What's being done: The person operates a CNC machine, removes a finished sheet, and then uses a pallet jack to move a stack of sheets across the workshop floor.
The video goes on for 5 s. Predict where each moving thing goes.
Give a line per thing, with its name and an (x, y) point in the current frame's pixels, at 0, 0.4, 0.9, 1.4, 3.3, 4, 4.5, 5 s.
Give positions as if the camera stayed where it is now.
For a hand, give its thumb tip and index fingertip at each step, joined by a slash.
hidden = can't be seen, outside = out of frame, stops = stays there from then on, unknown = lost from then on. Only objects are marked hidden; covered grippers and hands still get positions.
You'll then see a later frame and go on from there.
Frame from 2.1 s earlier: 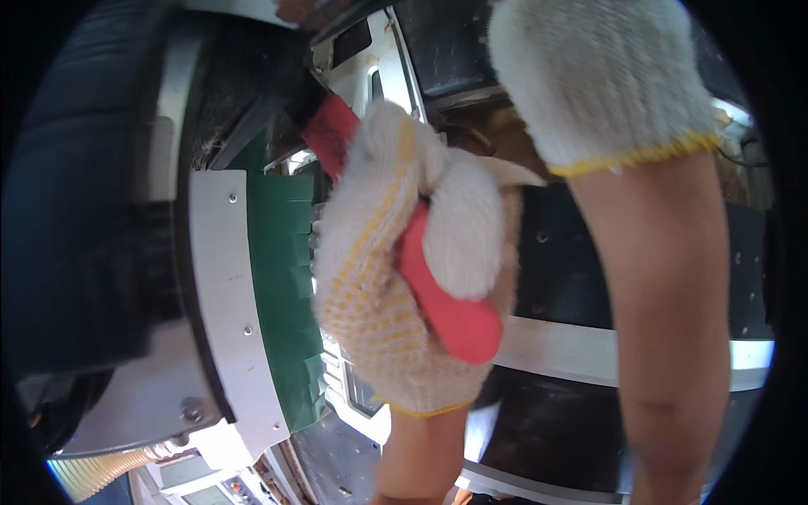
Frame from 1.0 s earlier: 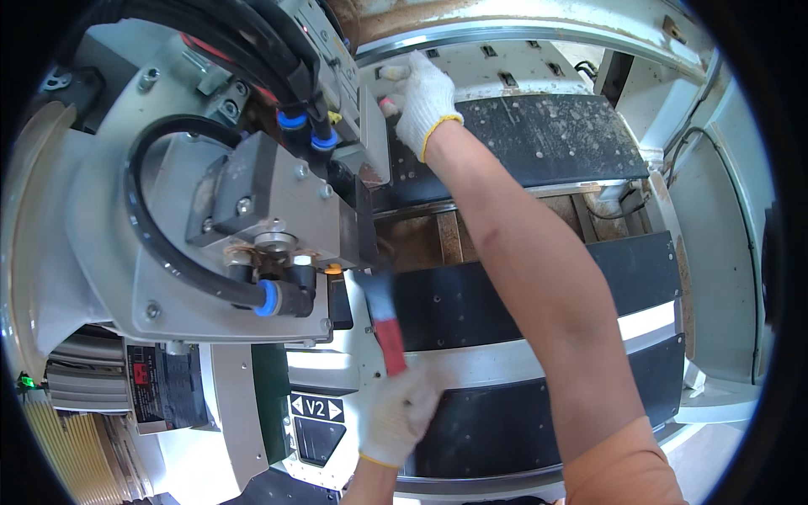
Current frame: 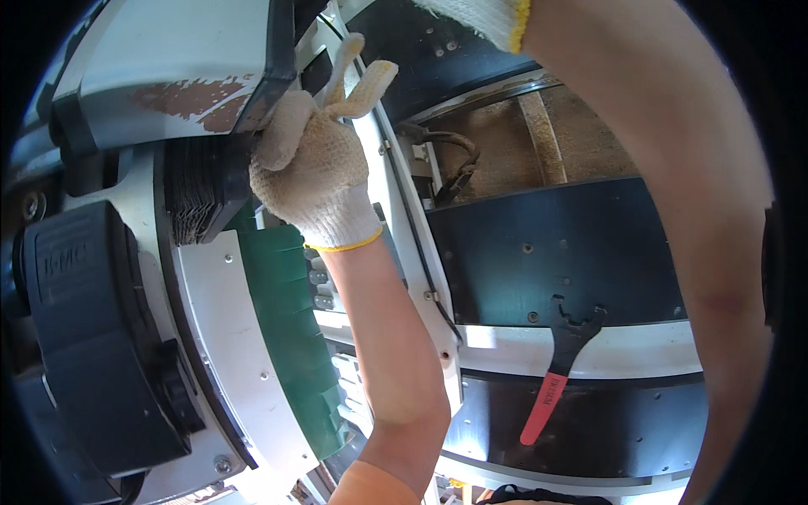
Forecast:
red-handled hook spanner: (558, 371) (558, 371) (558, 371) (407, 352) (294, 323) (528, 349) stops
left hand: (238, 145)/(240, 132) (234, 142)/(254, 119) (537, 420)/(509, 399) (442, 443)/(447, 445) (393, 366)/(400, 365) (365, 122)/(365, 118) (356, 122)/(361, 121) (350, 96)/(350, 83)

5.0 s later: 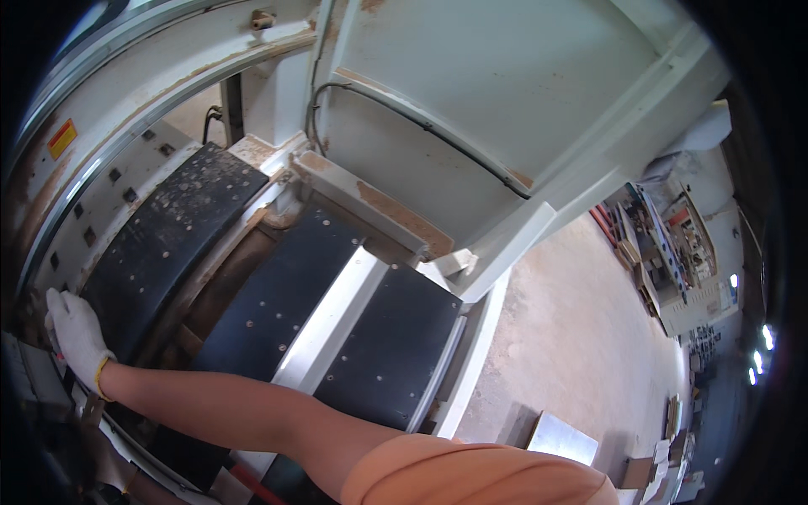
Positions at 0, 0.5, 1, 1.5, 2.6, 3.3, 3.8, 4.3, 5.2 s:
dark open-end wrench: hidden hidden hidden hidden hidden (99, 417) (118, 419) outside outside
black collet nut: hidden hidden hidden hidden hidden (162, 470) outside outside hidden
left hand: (81, 405)/(76, 395) (75, 397)/(70, 390) (71, 394)/(68, 388) (75, 396)/(76, 391) (70, 370)/(77, 368) (137, 474)/(159, 450) outside outside outside
right hand: (53, 289)/(54, 324) (58, 292)/(58, 321) (60, 296)/(61, 320) (62, 302)/(62, 326) (53, 334)/(55, 337) (125, 417)/(109, 414) (122, 398)/(126, 406) outside outside

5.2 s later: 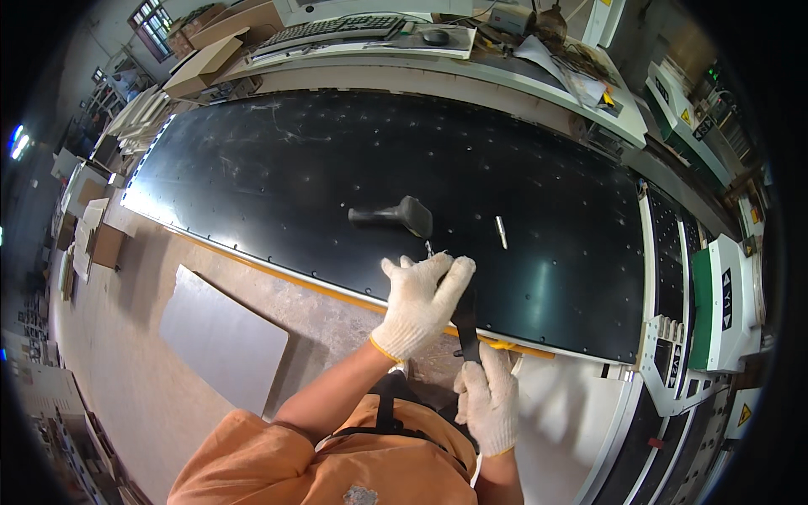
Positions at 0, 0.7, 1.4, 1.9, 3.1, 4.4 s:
dark open-end wrench: (468, 338) (503, 243) stops
black collet nut: hidden (387, 221) (419, 166) hidden (215, 198) (233, 251)
worn router bit: (429, 249) hidden hidden (404, 152) hidden hidden
yellow air blow gun: (505, 346) hidden hidden hidden hidden (471, 338)
left hand: (456, 272)/(454, 265) (386, 173)/(420, 215) (443, 161)/(427, 180) (244, 142)/(253, 157) (218, 190)/(223, 192) (212, 238)/(233, 250)
right hand: (470, 370)/(465, 363) (409, 224)/(413, 214) (424, 178)/(427, 187) (412, 155)/(414, 153) (250, 56)/(256, 56) (502, 339)/(502, 339)

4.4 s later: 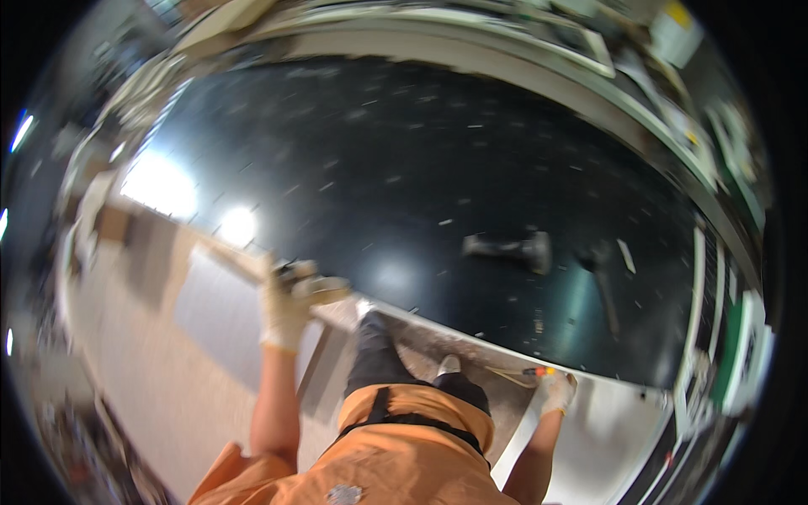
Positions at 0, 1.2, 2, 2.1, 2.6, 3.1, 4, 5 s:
black collet nut: (289, 274) (272, 384) (294, 381) (313, 381) (473, 385) (564, 354) (604, 334) (626, 429)
silver router bit: (626, 256) (626, 256) (626, 256) (626, 256) (626, 256) (626, 256) (610, 355) (641, 436)
yellow air blow gun: (548, 371) (284, 476) (382, 470) (432, 464) (629, 478) (560, 375) stops
left hand: (259, 257)/(289, 272) (246, 373)/(277, 377) (289, 359)/(297, 369) (311, 359)/(317, 369) (492, 372)/(488, 378) (580, 348)/(572, 345) (591, 297)/(612, 327) (630, 462)/(624, 418)
right hand: (562, 363)/(560, 362) (327, 459)/(329, 432) (385, 457)/(399, 438) (430, 452)/(446, 438) (615, 465)/(614, 459) (556, 373)/(552, 369) (610, 364)/(621, 353) (645, 443)/(646, 439)

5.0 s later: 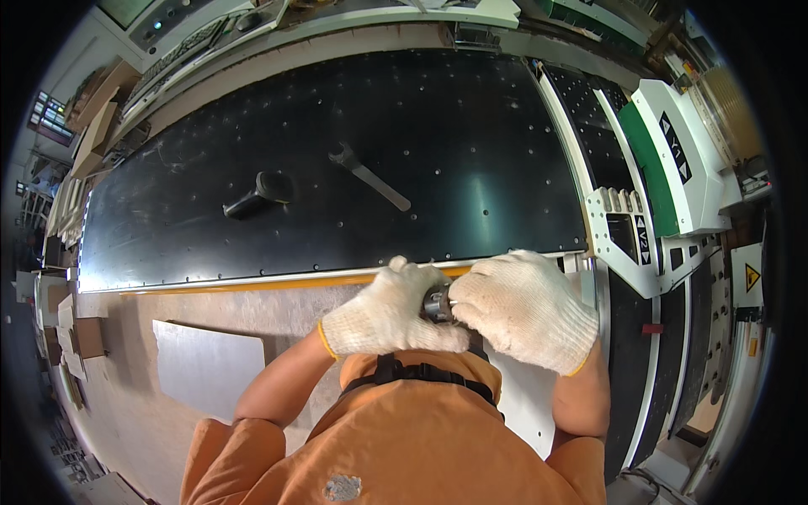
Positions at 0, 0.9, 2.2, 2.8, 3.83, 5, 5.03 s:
black collet nut: (437, 303) (445, 323) (423, 389) (413, 400) (416, 407) stops
silver router bit: (451, 303) (450, 307) (423, 380) hidden hidden hidden hidden
left hand: (464, 345)/(442, 292) (465, 338)/(451, 301) (448, 416)/(464, 351) (439, 421)/(444, 354) (429, 429)/(442, 362) (434, 431)/(445, 331) (433, 431)/(444, 331)
right hand: (471, 311)/(471, 306) (464, 284)/(447, 286) (432, 338)/(409, 353) (391, 350)/(392, 335) (420, 365)/(394, 381) (408, 349)/(389, 383) (408, 348)/(390, 382)

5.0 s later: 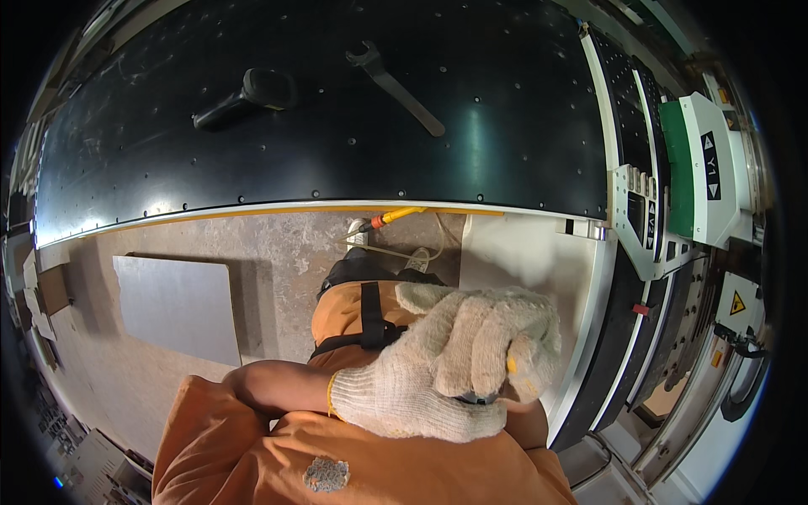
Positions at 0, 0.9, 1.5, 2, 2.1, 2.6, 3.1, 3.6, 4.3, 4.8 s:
black collet nut: (476, 396) (478, 369) (474, 341) (468, 331) (470, 322) (458, 322) (470, 335) (466, 348) (459, 357) (472, 289)
silver router bit: hidden (504, 363) (505, 345) (499, 327) (500, 315) (475, 313) (491, 304) (478, 332) (488, 293) (494, 269)
left hand: (491, 424)/(512, 308) (493, 385)/(507, 329) (463, 324)/(460, 279) (451, 314)/(444, 258) (448, 308)/(439, 252) (476, 352)/(464, 301) (494, 383)/(527, 295) (485, 389)/(516, 281) (480, 389)/(507, 303) (501, 324)/(508, 279)
right hand: (514, 352)/(468, 383) (594, 344)/(499, 280) (523, 367)/(499, 291) (511, 340)/(482, 287) (510, 315)/(475, 276) (495, 306)/(456, 288) (491, 305)/(463, 295) (498, 296)/(464, 297) (483, 325)/(438, 332) (529, 273)/(484, 229)

